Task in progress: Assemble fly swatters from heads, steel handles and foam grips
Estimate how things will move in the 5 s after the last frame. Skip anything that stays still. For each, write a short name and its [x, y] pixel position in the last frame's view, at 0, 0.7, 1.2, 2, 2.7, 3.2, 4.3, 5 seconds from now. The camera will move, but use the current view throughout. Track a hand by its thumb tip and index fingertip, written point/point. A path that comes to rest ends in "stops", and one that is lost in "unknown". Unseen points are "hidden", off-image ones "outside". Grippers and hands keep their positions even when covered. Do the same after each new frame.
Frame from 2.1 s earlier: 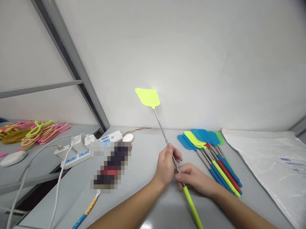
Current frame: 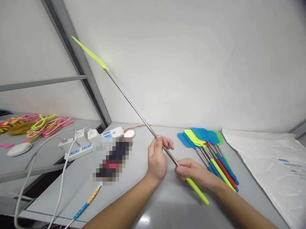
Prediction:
neon yellow telescopic fly swatter: [143, 120] [142, 133] [174, 123] [179, 113] [230, 107] [224, 107] [255, 161] [216, 152]
left hand: [159, 137]/[167, 147] [128, 120]/[138, 128] [168, 112]/[176, 121] [203, 121]/[209, 130] [283, 132]/[284, 132] [241, 79]/[248, 98] [267, 146]/[272, 141] [210, 129]/[218, 130]
right hand: [177, 171]/[185, 181] [209, 177]/[224, 180] [264, 191]/[263, 192] [250, 177]/[242, 170] [259, 177]/[251, 178] [250, 176]/[244, 179] [253, 182]/[246, 182] [220, 166]/[217, 179]

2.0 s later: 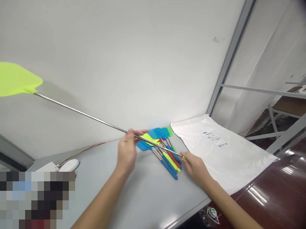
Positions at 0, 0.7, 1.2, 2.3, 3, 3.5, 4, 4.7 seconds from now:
neon yellow telescopic fly swatter: [117, 128] [156, 113] [148, 115] [180, 147] [154, 152] [163, 143] [167, 143] [170, 145]
left hand: [135, 131]/[145, 136] [177, 125]/[182, 124] [137, 97]/[151, 109] [176, 136]/[182, 131] [144, 135]/[154, 132] [145, 153]/[150, 151] [144, 162]/[148, 161] [122, 194]/[118, 177]
right hand: [184, 158]/[181, 155] [187, 156]/[184, 159] [184, 158]/[182, 162] [186, 161]/[184, 163] [159, 163]/[161, 174] [170, 146]/[171, 149] [169, 146]/[173, 147] [135, 192]/[136, 175]

